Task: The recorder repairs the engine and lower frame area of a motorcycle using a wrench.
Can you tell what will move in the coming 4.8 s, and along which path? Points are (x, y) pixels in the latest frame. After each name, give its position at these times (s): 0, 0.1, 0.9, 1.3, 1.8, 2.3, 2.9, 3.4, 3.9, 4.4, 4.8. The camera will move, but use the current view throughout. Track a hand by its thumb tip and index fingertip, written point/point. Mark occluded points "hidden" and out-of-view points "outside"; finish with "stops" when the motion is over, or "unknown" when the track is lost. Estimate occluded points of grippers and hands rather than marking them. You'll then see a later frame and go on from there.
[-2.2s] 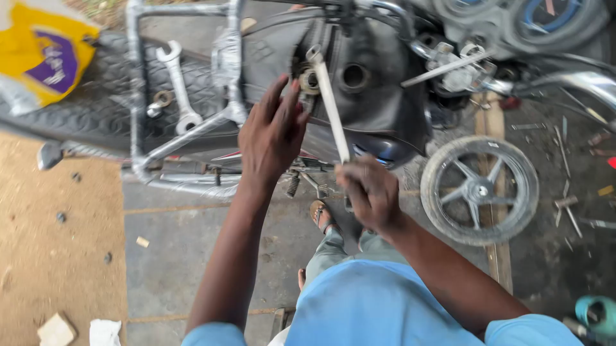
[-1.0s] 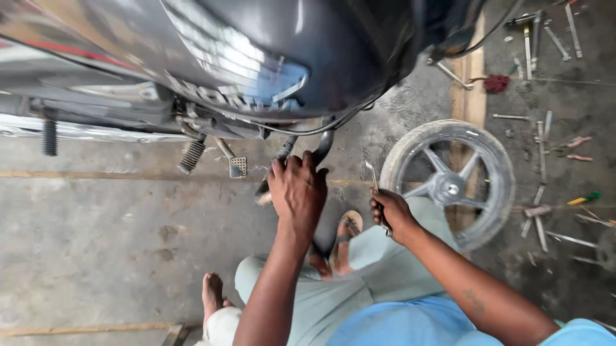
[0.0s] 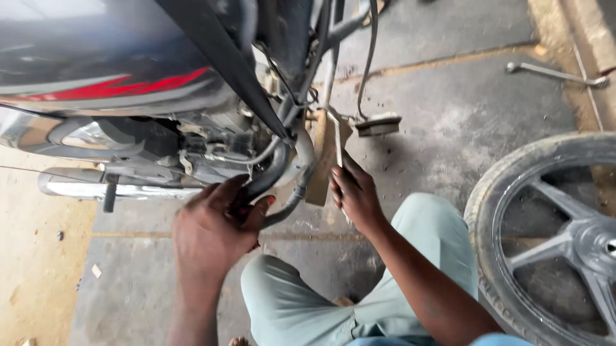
silver double-ended ring spanner: (340, 161) (330, 147) (313, 153) (305, 144) (306, 140) (317, 139) (310, 148) (309, 144) (319, 136) (314, 145) (316, 139)
left hand: (268, 201)/(244, 181) (265, 194)/(245, 177) (254, 178)/(244, 172) (250, 178)/(244, 174) (246, 174)/(241, 171) (252, 184)/(240, 173) (239, 200)/(242, 179) (235, 200)/(240, 183) (233, 195)/(236, 179) stops
right hand: (336, 169)/(337, 145) (325, 161)/(329, 135) (304, 156)/(309, 128) (296, 162)/(311, 128) (299, 159)/(310, 133) (309, 158)/(317, 135) (304, 156)/(299, 151) (297, 176)/(323, 143) (303, 161)/(326, 133) (296, 166)/(299, 141) (307, 176)/(322, 148)

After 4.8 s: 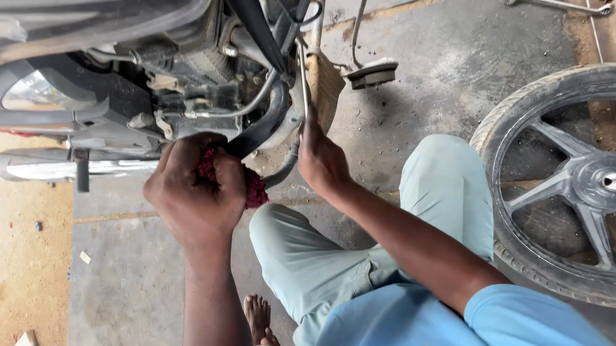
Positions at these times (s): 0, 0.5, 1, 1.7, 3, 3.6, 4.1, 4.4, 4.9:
silver double-ended ring spanner: (305, 96) (307, 91) (312, 99) (292, 103) (306, 96) (294, 109) (299, 105) (292, 107) (310, 112)
left hand: (211, 155)/(215, 141) (209, 152)/(216, 139) (210, 162)/(212, 144) (206, 161)/(210, 143) (212, 160)/(211, 144) (209, 160)/(209, 142) (205, 163)/(204, 149) (202, 166)/(202, 151) (206, 170)/(202, 156)
right hand: (298, 139)/(312, 106) (296, 121)/(307, 96) (304, 124)/(312, 97) (285, 127)/(288, 98) (304, 127)/(313, 100) (290, 128)/(294, 94) (291, 142)/(300, 102) (289, 138)/(296, 110) (300, 139)/(306, 113)

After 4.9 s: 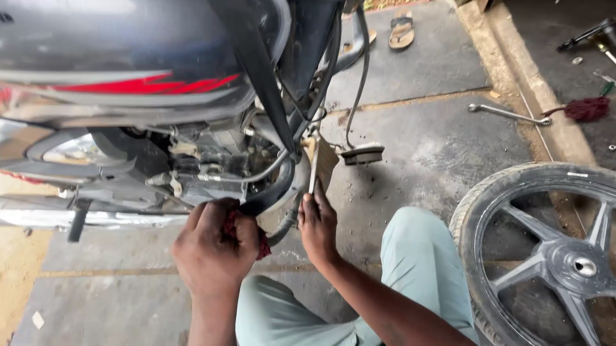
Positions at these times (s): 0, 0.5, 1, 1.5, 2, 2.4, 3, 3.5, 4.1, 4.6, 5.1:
silver double-ended ring spanner: (314, 175) (309, 169) (312, 163) (301, 168) (317, 153) (312, 161) (313, 163) (309, 158) (295, 166) (306, 158) (307, 167)
left hand: (235, 212)/(233, 201) (232, 208)/(233, 198) (233, 205)/(234, 192) (241, 204)/(240, 192) (239, 200)/(239, 192) (243, 200)/(241, 189) stops
right hand: (304, 196)/(310, 175) (301, 189)/(309, 164) (306, 191)/(312, 174) (294, 188)/(296, 164) (311, 171)/(314, 152) (309, 175)/(309, 154) (307, 182)/(313, 156) (305, 178)/(314, 155) (294, 173)/(286, 157) (304, 179)/(312, 150) (304, 171)/(317, 140)

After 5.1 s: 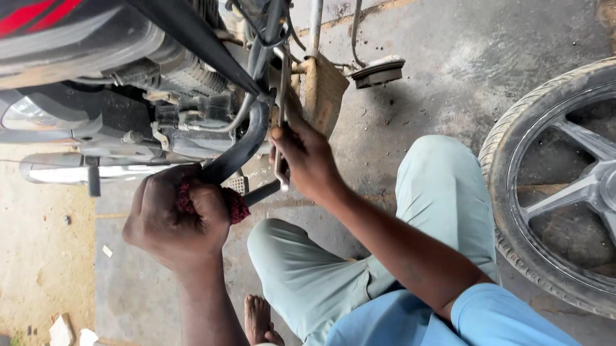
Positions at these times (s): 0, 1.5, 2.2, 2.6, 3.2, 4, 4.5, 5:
silver double-ended ring spanner: (281, 118) (281, 67) (280, 78) (281, 78) (272, 75) (360, 176) (367, 237) (367, 237)
left hand: (190, 187)/(192, 170) (190, 190)/(191, 182) (187, 193)/(187, 182) (186, 194)/(188, 186) (184, 196)/(185, 187) (179, 205)/(174, 194) stops
right hand: (277, 124)/(290, 79) (278, 56)/(276, 49) (272, 53)/(270, 53) (275, 60)/(276, 47) (271, 57)/(274, 51) (344, 137)/(348, 146) (271, 63)/(271, 66) (272, 59)/(270, 65)

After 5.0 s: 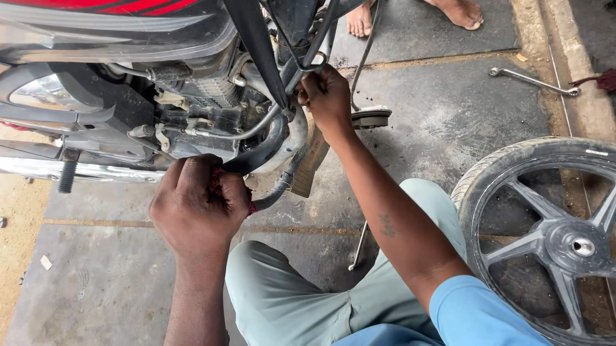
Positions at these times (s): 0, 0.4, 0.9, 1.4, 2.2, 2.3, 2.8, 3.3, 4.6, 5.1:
small metal bolt: hidden hidden hidden hidden (313, 86) (310, 91) (317, 92) (311, 99) (491, 262) hidden
left hand: (218, 173)/(216, 162) (218, 172)/(217, 163) (214, 170)/(215, 161) (209, 165)/(215, 155) (234, 172)/(227, 172) (228, 167)/(225, 163) (230, 172)/(229, 165) (230, 171)/(226, 171) unknown
right hand: (303, 78)/(301, 81) (305, 78)/(307, 73) (296, 74)/(297, 72) (295, 78)/(293, 83) (315, 78)/(317, 78) (318, 74)/(317, 71) (317, 79)/(315, 72) (312, 82)/(310, 84) (499, 250)/(494, 251) outside

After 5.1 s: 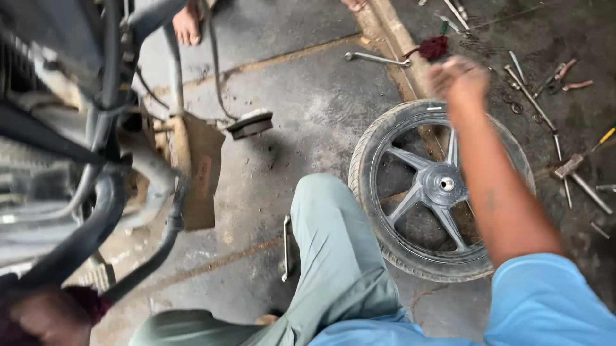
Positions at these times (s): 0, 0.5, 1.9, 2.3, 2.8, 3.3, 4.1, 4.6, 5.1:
silver double-ended ring spanner: (286, 248) (286, 248) (293, 232) (243, 181) (180, 132) (179, 145) (212, 142) (186, 138) (188, 137)
right hand: (445, 71)/(444, 67) (232, 213)/(231, 212) (288, 240)/(298, 237) (247, 180)/(241, 179) (181, 153)/(177, 124) (201, 170)/(185, 130) (209, 155)/(196, 129) (189, 160)/(186, 121) (182, 157)/(181, 120)

